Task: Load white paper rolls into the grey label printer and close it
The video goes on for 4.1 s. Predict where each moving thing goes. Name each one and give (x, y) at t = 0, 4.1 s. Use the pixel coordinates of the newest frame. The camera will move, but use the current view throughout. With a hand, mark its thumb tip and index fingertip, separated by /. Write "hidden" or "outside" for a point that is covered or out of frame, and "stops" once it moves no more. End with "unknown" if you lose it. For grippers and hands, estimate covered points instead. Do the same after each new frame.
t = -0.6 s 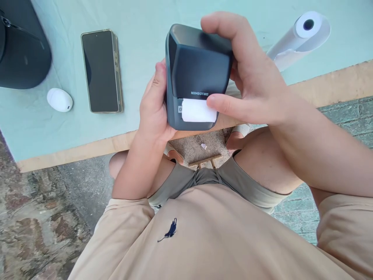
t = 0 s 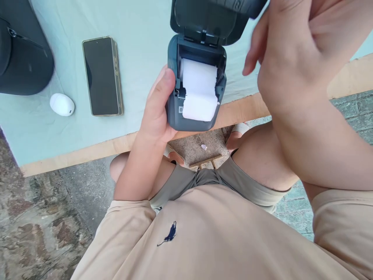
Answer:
grey label printer: (197, 78) (189, 79)
thin white paper roll: (199, 80) outside
left hand: (181, 46)/(197, 68) (167, 52)/(184, 64)

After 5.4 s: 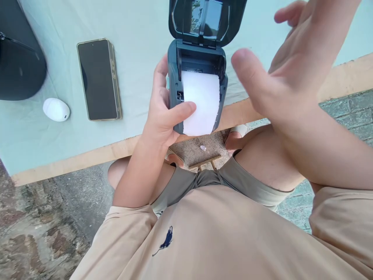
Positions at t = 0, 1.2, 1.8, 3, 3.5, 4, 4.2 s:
grey label printer: (197, 82) (198, 87) (198, 84) (203, 87) stops
thick white paper roll: (200, 93) (200, 121) (199, 118) hidden (268, 58) (261, 61) (261, 61)
left hand: (195, 99)/(175, 58) (171, 66)/(201, 70) (161, 57)/(193, 66) (180, 73)/(198, 79) (175, 74)/(196, 71) (169, 71)/(198, 66) (169, 71)/(194, 67)
right hand: (230, 63)/(233, 6) (213, 98)/(198, 53) (216, 101)/(209, 47) unknown

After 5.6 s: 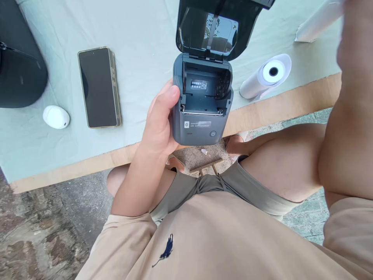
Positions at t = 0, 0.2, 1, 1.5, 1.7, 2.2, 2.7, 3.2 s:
grey label printer: (202, 95) (201, 94) (198, 95) (194, 90) (193, 90) (198, 84) (196, 97) (200, 98)
thin white paper roll: (318, 23) (281, 40) (207, 77) (193, 94) (189, 97) (198, 100) (199, 131) (204, 126)
left hand: (161, 72)/(197, 75) (163, 71)/(196, 81) (173, 84)/(186, 78) (166, 86)/(183, 76) (181, 96)/(181, 76) (191, 124)/(169, 60) (174, 100)/(188, 71) (168, 86)/(189, 71)

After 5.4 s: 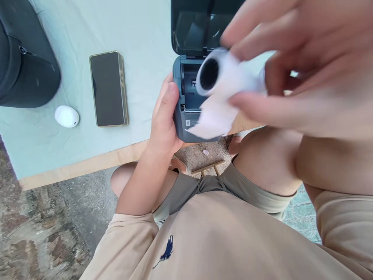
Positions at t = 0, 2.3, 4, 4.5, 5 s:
grey label printer: (198, 92) (198, 91) (187, 76) (179, 36) (183, 39)
thick white paper roll: (287, 62) (287, 62) outside (184, 24) (188, 41)
thin white paper roll: (224, 84) (305, 36) stops
left hand: (166, 74)/(191, 71) (165, 79)/(195, 74) (161, 58)/(169, 59) (168, 30)/(163, 26) (163, 31)/(167, 24)

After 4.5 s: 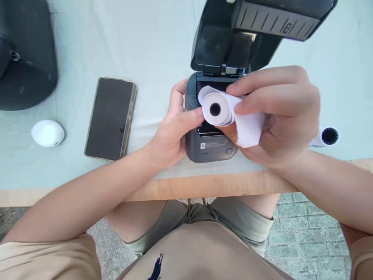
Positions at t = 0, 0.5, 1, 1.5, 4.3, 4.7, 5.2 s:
grey label printer: (213, 109) (216, 111) (218, 114) (224, 111) (220, 119) stops
thick white paper roll: (224, 110) (223, 123) (219, 125) (220, 138) (314, 134) (284, 132) (260, 125)
left hand: (205, 105)/(198, 92) (200, 104)/(202, 91) (208, 141)/(204, 84) (207, 151)/(204, 76) (201, 105)/(216, 89) (203, 102)/(219, 93) (199, 105)/(222, 93)
right hand: (216, 122)/(225, 111) (221, 137)/(215, 128) (276, 84)/(292, 16) (262, 117)/(246, 95) unknown

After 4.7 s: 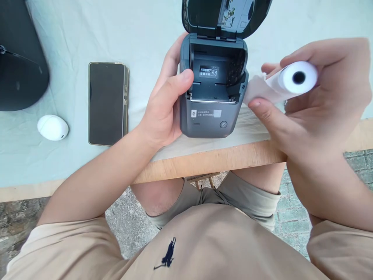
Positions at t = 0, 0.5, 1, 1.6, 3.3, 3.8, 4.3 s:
grey label printer: (213, 82) (213, 81) (215, 80) (214, 80) (210, 83) (216, 83) (219, 86)
thick white paper roll: (284, 83) (259, 90) stops
thin white paper roll: (331, 89) (331, 89) (331, 89) (330, 88) (213, 80) (216, 93) (218, 123)
left hand: (192, 62)/(207, 44) (188, 67)/(210, 44) (192, 61)/(214, 44) (186, 59)/(206, 24) (191, 67)/(199, 41) (214, 106)/(202, 37) (212, 120)/(196, 47)
right hand: (251, 104)/(273, 76) (239, 106)/(250, 81) (304, 106)/(366, 52) (290, 108)/(325, 69) (221, 81)/(216, 79) outside (242, 81)/(219, 47)

